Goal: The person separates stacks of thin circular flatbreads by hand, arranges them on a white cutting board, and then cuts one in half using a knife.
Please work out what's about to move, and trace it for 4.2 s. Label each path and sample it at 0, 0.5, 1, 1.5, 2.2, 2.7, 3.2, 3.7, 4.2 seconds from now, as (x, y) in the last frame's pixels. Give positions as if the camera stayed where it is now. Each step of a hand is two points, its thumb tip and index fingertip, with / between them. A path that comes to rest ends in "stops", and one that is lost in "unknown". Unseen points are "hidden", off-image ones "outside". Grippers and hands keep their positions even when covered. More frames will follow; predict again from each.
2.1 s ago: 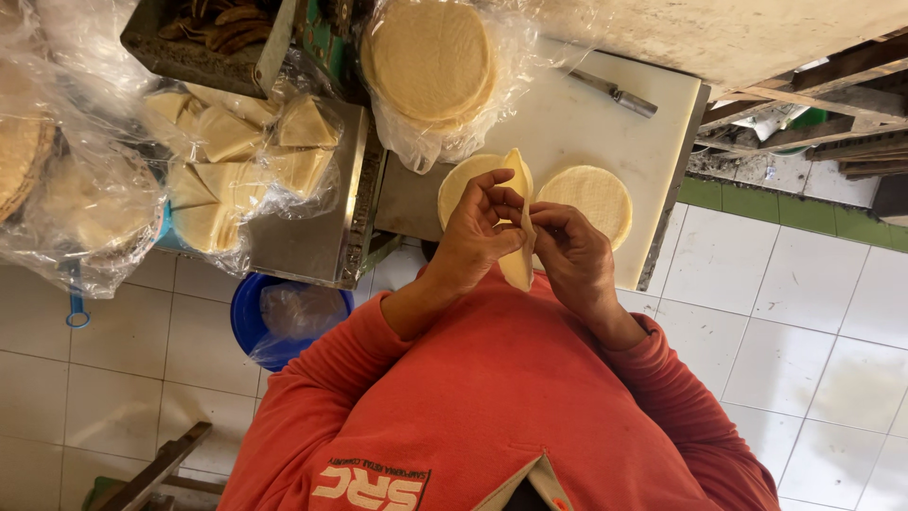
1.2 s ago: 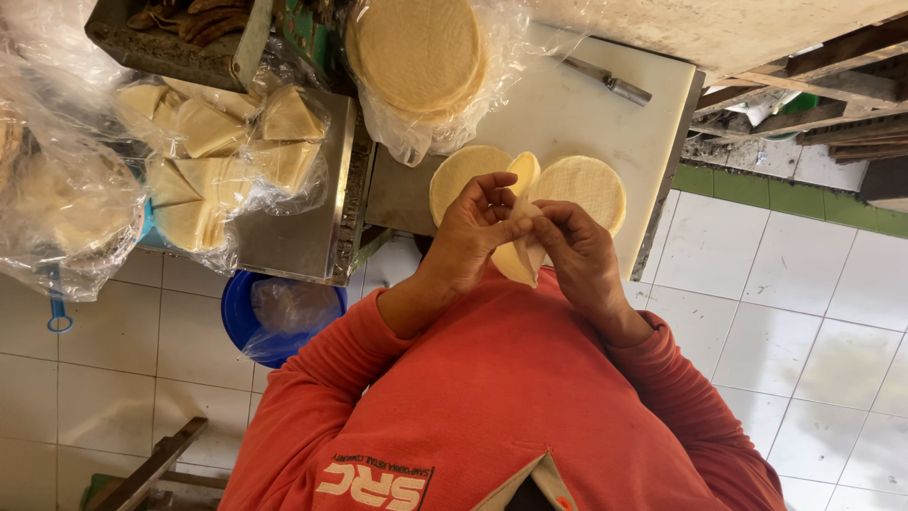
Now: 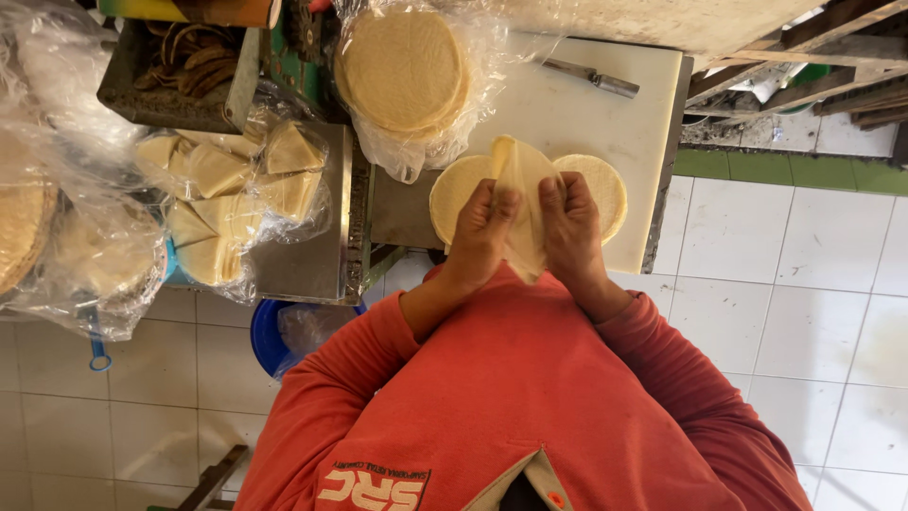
thin round flatbread: (511, 206) (475, 197) (397, 205) (406, 206) (413, 207) (408, 204) (417, 201) (508, 183) (502, 196)
thin round flatbread: (536, 203) (555, 201) (588, 200) (572, 197) (587, 194) stops
left hand: (509, 196)/(519, 197) (428, 175)/(437, 173) (359, 181)/(367, 172) (372, 188)/(380, 177) (387, 189)/(393, 180) (388, 187)/(394, 179) (402, 185)/(406, 178) (496, 177)/(500, 168) (513, 210)/(518, 200)
right hand: (548, 183)/(539, 188) (612, 174)/(598, 179) (649, 184)/(639, 189) (633, 171)/(631, 169) (651, 177)/(653, 174) (638, 204)/(676, 180) (639, 215)/(678, 188) (514, 220)/(512, 195) (524, 224)/(525, 206)

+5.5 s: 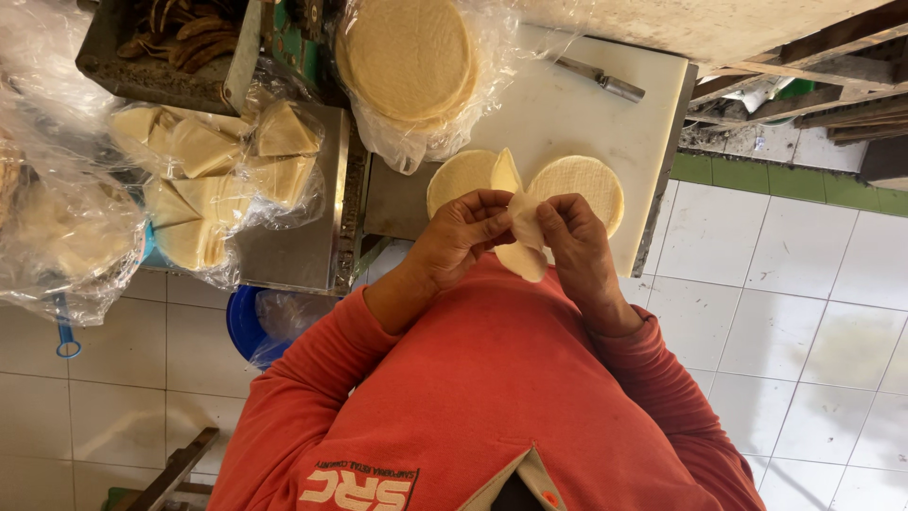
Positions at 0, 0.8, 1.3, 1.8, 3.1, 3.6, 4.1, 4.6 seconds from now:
thin round flatbread: (516, 216) (526, 232) (538, 215) (522, 213) (521, 215) (486, 201) (368, 192) (384, 208)
thin round flatbread: hidden hidden hidden hidden (549, 216) (577, 202) (636, 197) (588, 190)
left hand: (503, 215)/(510, 200) (528, 212)/(530, 212) (527, 219)/(531, 218) (512, 210)/(516, 196) (527, 186)/(530, 193) (444, 167)/(454, 171) (365, 178)/(369, 174) (368, 189)/(369, 185)
right hand: (544, 208)/(536, 210) (536, 215)/(541, 211) (558, 211)/(553, 201) (534, 220)/(530, 216) (563, 189)/(556, 193) (623, 189)/(611, 203) (620, 193)/(620, 200) (619, 173)/(620, 173)

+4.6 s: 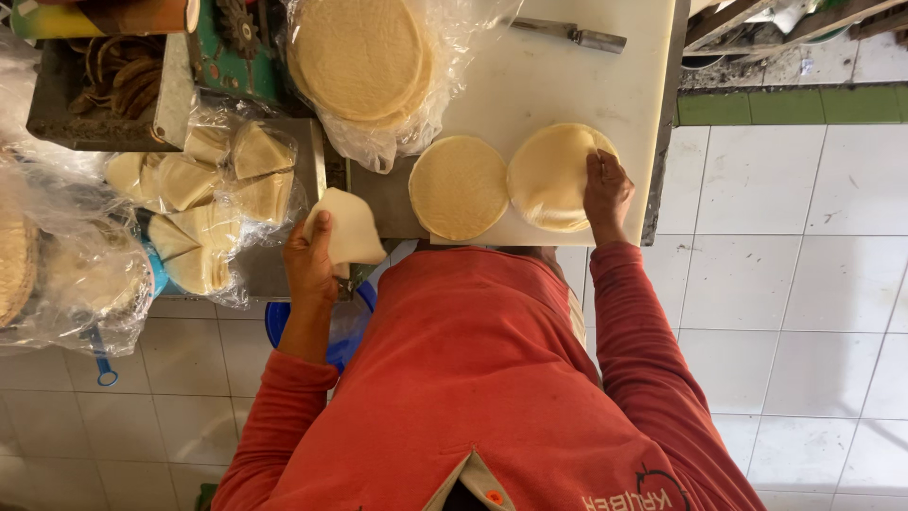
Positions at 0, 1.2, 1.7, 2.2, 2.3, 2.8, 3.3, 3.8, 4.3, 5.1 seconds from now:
thin round flatbread: (345, 230) (350, 230) (346, 232) (342, 236) (342, 236) (342, 235) (343, 233) (363, 216) (483, 205) (562, 177)
left hand: (323, 215)/(327, 209) (326, 217)/(332, 213) (323, 220)/(331, 218) (322, 222)/(330, 219) (322, 222)/(329, 219) (322, 222)/(329, 218) (323, 220)/(330, 217) (366, 208)/(375, 213) (440, 189)/(440, 165) (531, 169)/(511, 146)
right hand: (590, 153)/(594, 151) (518, 160)/(529, 164) (521, 157)/(534, 162) (526, 154)/(535, 159) (527, 155)/(535, 158) (527, 154)/(536, 155) (526, 154)/(536, 156) (492, 155)/(493, 171) (556, 163)/(473, 161) (593, 188)/(601, 180)

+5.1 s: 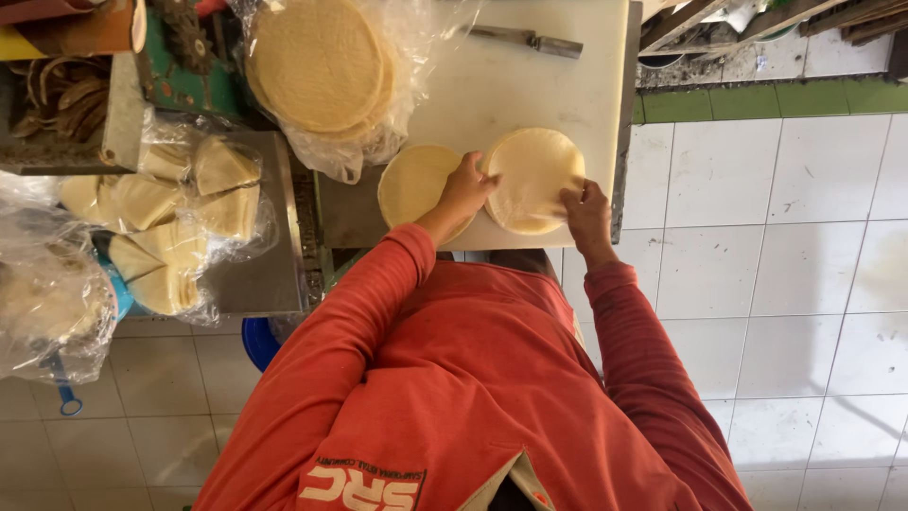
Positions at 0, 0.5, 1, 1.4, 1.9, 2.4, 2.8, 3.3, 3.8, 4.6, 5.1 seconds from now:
small stack of round flatbreads: (427, 193) (427, 193) (427, 193) (427, 193) (427, 193) (425, 195) (424, 211) (397, 228) (382, 240) (371, 218) (378, 225)
left hand: (500, 175)/(480, 152) (490, 181)/(476, 155) (491, 185)/(480, 159) (470, 183)/(453, 165) (396, 197)/(373, 187) (388, 179)/(382, 177) (377, 217)/(375, 214) (301, 205)/(370, 191) (314, 249)/(378, 193) (340, 292)/(366, 210) (352, 310)/(364, 227)
right hand: (564, 191)/(571, 182) (567, 192)/(583, 179) (570, 194)/(594, 177) (554, 196)/(578, 169) (500, 219)/(508, 197) (488, 226)/(494, 211) (455, 214)/(445, 176) (413, 265)/(393, 257) (377, 292)/(367, 263) (399, 273)/(397, 258) (401, 275)/(401, 267)

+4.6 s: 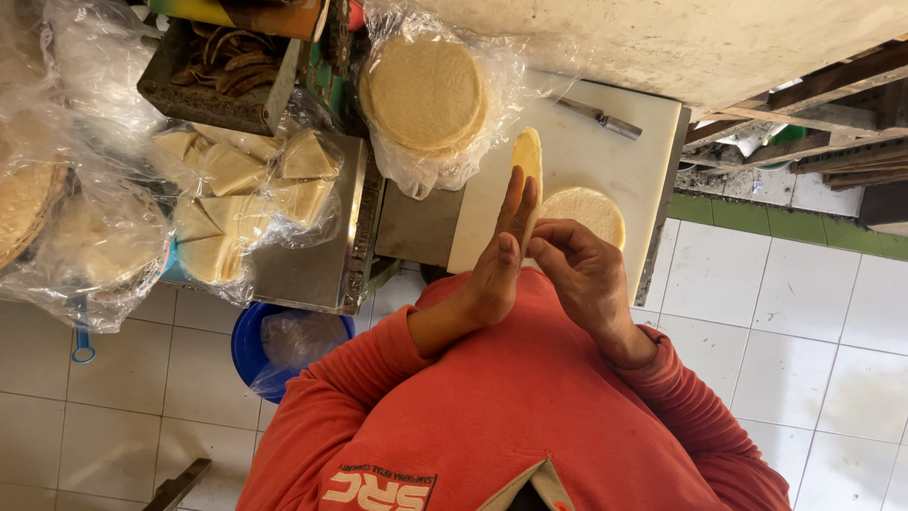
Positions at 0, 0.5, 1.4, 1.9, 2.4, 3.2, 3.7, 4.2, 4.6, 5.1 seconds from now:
small stack of round flatbreads: (526, 192) (533, 198) (539, 222) (531, 240) (516, 232) (522, 224) (525, 235) (527, 239) (528, 238) (524, 246)
left hand: (506, 240)/(532, 182) (515, 257)/(537, 191) (506, 254)/(527, 209) (528, 257)/(537, 241) (525, 250)/(538, 246) (539, 255)/(538, 250) (540, 258)/(537, 252) (543, 260)/(540, 256) (546, 263)/(543, 257) (537, 263)/(535, 261)
right hand: (536, 245)/(531, 234) (538, 247)/(532, 243) (552, 235)/(577, 195) (549, 243)/(555, 231) (558, 255)/(558, 241) (545, 266)/(548, 249) (551, 261)/(550, 252) (553, 257)/(551, 249) stops

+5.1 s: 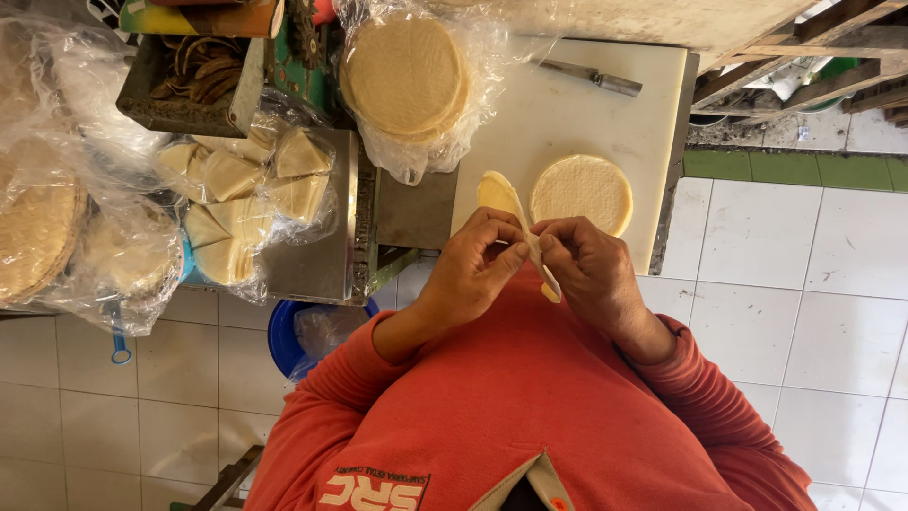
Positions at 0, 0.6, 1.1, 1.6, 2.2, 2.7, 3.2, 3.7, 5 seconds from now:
small stack of round flatbreads: (516, 231) (523, 223) (511, 210) (523, 201) (542, 200) (521, 223) (536, 234) (533, 235) (554, 218)
left hand: (524, 250)/(523, 248) (526, 252)/(525, 251) (522, 241)/(512, 212) (513, 227)/(513, 193) (533, 244)/(521, 187) (521, 235)/(527, 194) (519, 239)/(517, 188) (519, 225)/(528, 189) (512, 214)/(518, 203)
right hand: (545, 238)/(543, 237) (547, 239)/(543, 239) (530, 242)/(547, 237) (546, 225)/(536, 212) (538, 222)/(538, 209) (533, 227)/(543, 204) (547, 222)/(548, 213) (545, 225)/(553, 201) (591, 200)/(592, 194)

